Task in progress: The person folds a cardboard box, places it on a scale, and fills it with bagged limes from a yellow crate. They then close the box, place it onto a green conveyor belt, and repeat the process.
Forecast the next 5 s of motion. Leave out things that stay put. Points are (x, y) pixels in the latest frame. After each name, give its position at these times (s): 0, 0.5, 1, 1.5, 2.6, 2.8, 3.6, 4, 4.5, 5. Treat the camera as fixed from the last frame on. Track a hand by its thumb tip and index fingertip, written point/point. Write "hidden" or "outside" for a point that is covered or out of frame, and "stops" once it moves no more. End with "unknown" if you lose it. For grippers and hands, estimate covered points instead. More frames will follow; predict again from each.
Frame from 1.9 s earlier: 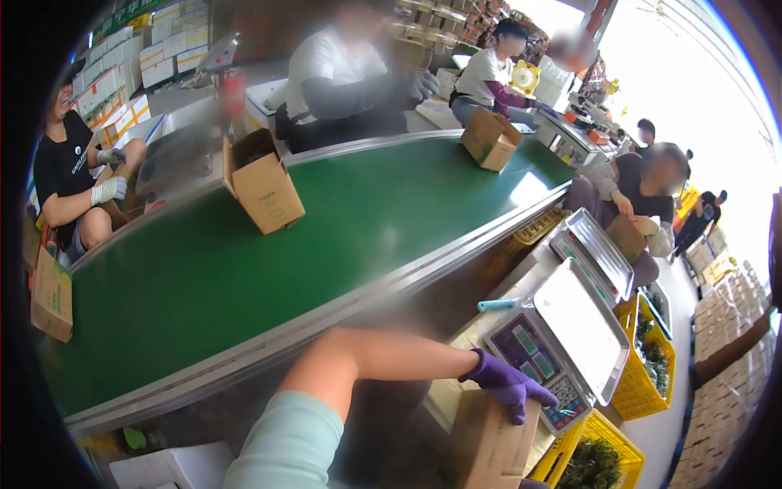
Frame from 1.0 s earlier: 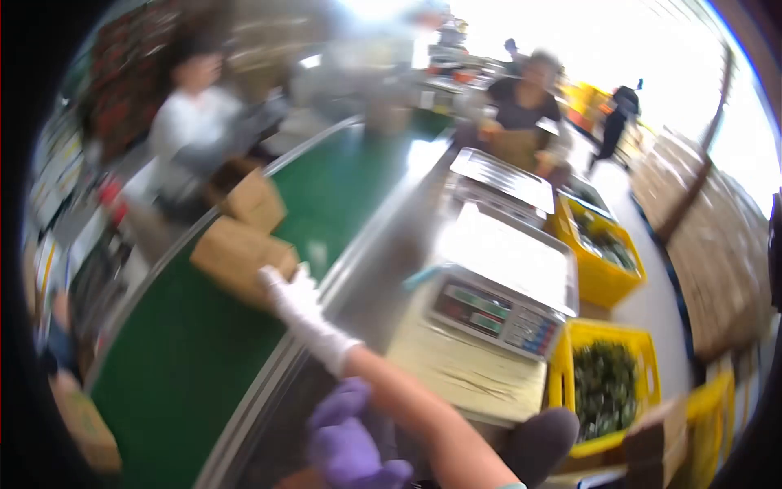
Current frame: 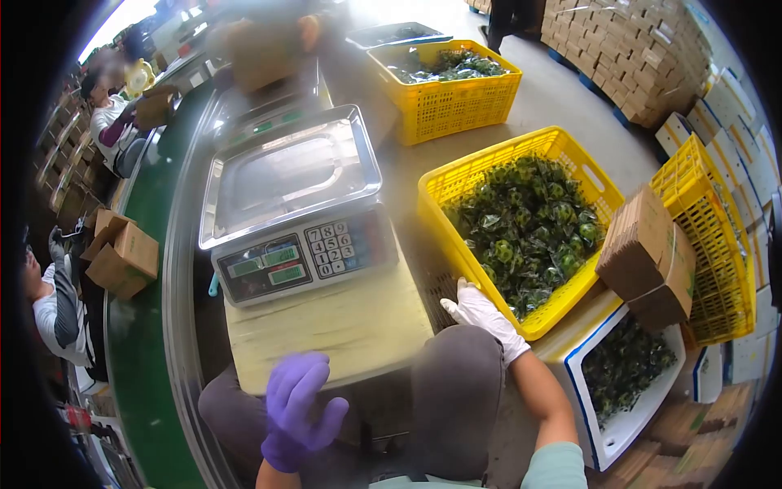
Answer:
brown cardboard box with green print: hidden hidden hidden hidden hidden hidden (440, 350) (330, 353) (315, 364) (346, 403)
left hand: (339, 401)/(322, 366) (351, 411)/(336, 381) (349, 417)/(340, 390) (387, 410)/(388, 386) (446, 316)/(432, 311) (446, 326)/(429, 316) (431, 429)/(421, 409) (247, 444)/(257, 421) (257, 433)/(264, 389) (267, 367)/(283, 360)
right hand: (446, 302)/(463, 284) (438, 297)/(455, 282) (450, 297)/(456, 285) (446, 333)/(444, 303) (452, 324)/(445, 312) (453, 321)/(444, 310) (456, 329)/(448, 313) (488, 296)/(461, 287) (396, 266)/(405, 222) (450, 401)/(448, 267)

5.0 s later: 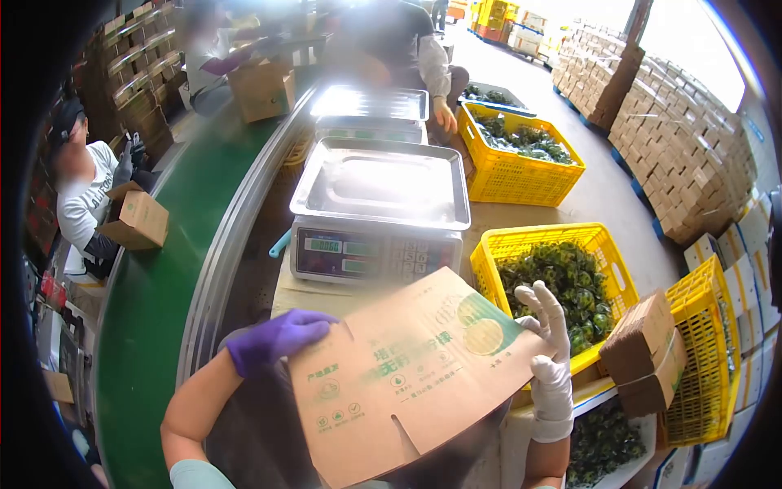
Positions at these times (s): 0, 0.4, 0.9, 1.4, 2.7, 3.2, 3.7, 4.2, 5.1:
brown cardboard box with green print: (409, 373) (411, 346) (377, 352) (388, 335) (547, 287) (548, 277) (543, 256) (521, 263) (533, 253)
handful of bagged limes: hidden hidden hidden hidden (593, 291) (582, 298) (615, 244) (605, 222) (538, 249)
left hand: (329, 328)/(338, 329) (371, 375)/(388, 330) (281, 320)/(309, 278) (376, 310)/(383, 259) (549, 293)/(537, 252) (547, 271)/(531, 246) (520, 274)/(522, 261) (492, 261)/(514, 266) (518, 309)/(524, 283)
right hand: (526, 363)/(528, 286) (474, 301)/(486, 275) (468, 349)/(475, 290) (404, 379)/(412, 354) (566, 295)/(599, 282) (570, 303)/(588, 291) (612, 259)/(615, 241) (607, 255)/(603, 237) (518, 313)/(540, 304)

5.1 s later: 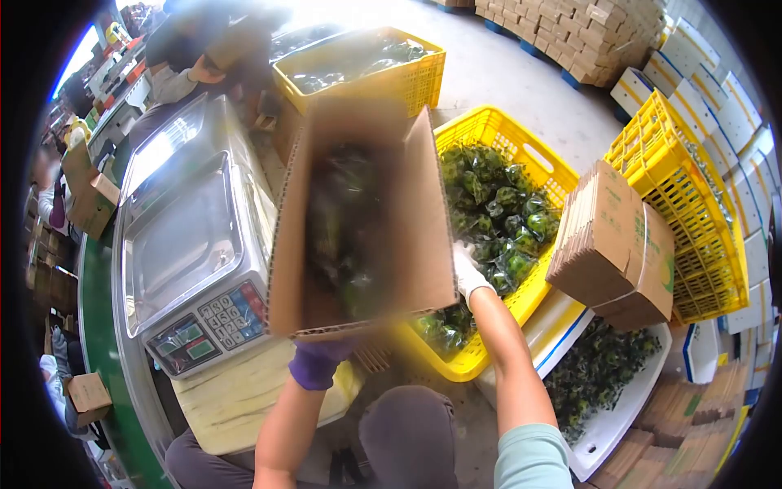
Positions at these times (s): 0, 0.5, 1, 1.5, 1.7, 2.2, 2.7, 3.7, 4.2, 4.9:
brown cardboard box with green print: (360, 222) (383, 241) (378, 245) (137, 313) (81, 268) (138, 291) (148, 298) (169, 269) (192, 251) (204, 406)
left hand: (367, 318)/(349, 287) (357, 347)/(325, 283) (340, 339)/(348, 304) (184, 401)/(158, 358) (118, 368)/(84, 323) (161, 387)/(169, 346) outside/(284, 488) (107, 276)/(104, 258) (125, 263)/(133, 245) (169, 392)/(179, 384)
right hand: (421, 270)/(448, 239) (441, 246)/(446, 243) (371, 285)/(359, 215) unknown

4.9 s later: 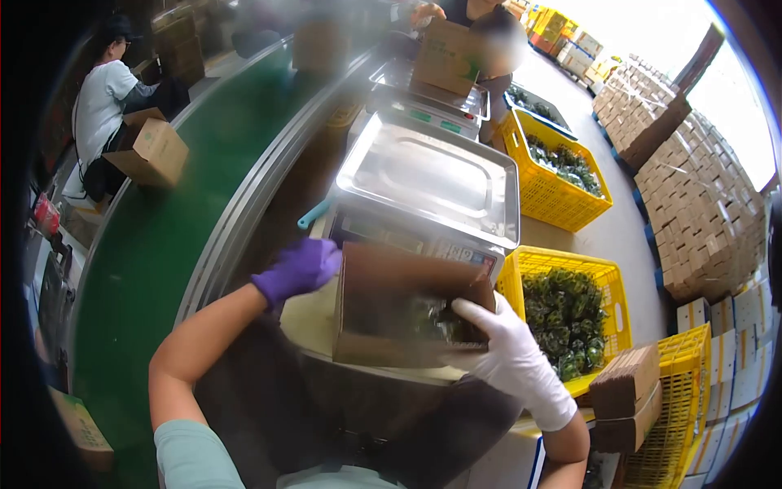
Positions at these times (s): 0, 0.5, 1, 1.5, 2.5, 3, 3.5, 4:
brown cardboard box with green print: (413, 306) (401, 335) (401, 337) (393, 338) (395, 343) (391, 360) (218, 226) (159, 220)
left hand: (349, 260)/(349, 261) (347, 319)/(364, 271) (345, 324)/(362, 273) (336, 321)/(354, 275) (339, 360)/(374, 307) (364, 332)/(389, 270) unknown
right hand: (451, 359)/(463, 299) (406, 355)/(417, 340) (420, 348)/(434, 326) (388, 362)/(376, 346) (443, 372)/(445, 328) (427, 406)/(429, 377) (236, 247)/(273, 219) (365, 202)/(367, 181)

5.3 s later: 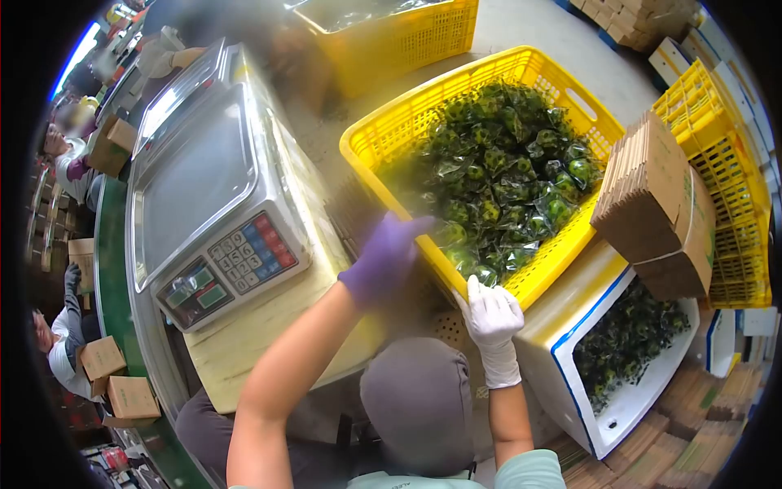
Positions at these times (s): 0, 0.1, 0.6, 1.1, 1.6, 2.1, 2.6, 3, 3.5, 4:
brown cardboard box with green print: hidden hidden hidden (408, 232) (103, 386) (196, 440) (190, 440) (198, 442) (255, 396) (306, 198)
yellow plastic crate of limes: (486, 175) (485, 179) (502, 182) stops
left hand: (418, 235)/(414, 223) (415, 230)/(413, 222) (396, 335)/(402, 299) (302, 391)/(288, 319) (150, 462)/(154, 438) outside/(190, 413) (161, 401)/(114, 370) (172, 406)/(136, 351) (249, 449)/(178, 375) (215, 279)/(188, 200)
right hand: (463, 290)/(473, 278) (456, 293)/(470, 280) (434, 318)/(453, 295) (489, 353)/(489, 350) (380, 431)/(412, 330) (198, 436)/(196, 285) (221, 449)/(240, 416) (203, 471)/(212, 438) (226, 361)/(212, 245) (428, 221)/(447, 197)

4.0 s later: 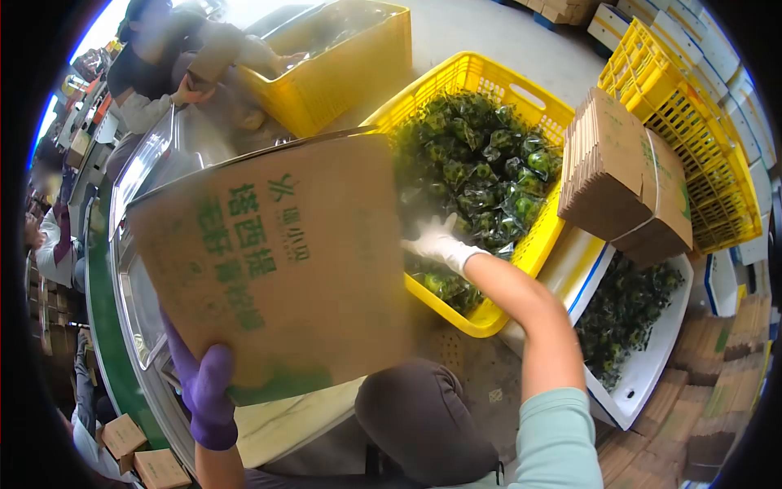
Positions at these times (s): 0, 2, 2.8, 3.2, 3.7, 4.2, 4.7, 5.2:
brown cardboard box with green print: (275, 263) (292, 238) (305, 266) (288, 285) (201, 310) (55, 315) (140, 349) (140, 349)
handful of bagged limes: (424, 232) (283, 260) (289, 303) hidden hidden hidden hidden hidden
bagged lime: hidden hidden (479, 223) (113, 429) hidden hidden hidden hidden
left hand: (213, 354)/(172, 283) (306, 351)/(283, 321) (200, 353)/(239, 327) (228, 394)/(245, 344) (176, 412)/(192, 363) (88, 384)/(94, 339) (168, 409)/(173, 377) (274, 453)/(297, 427)
right hand: (401, 248)/(415, 221) (455, 115)/(420, 59) (468, 195)/(467, 194) unknown

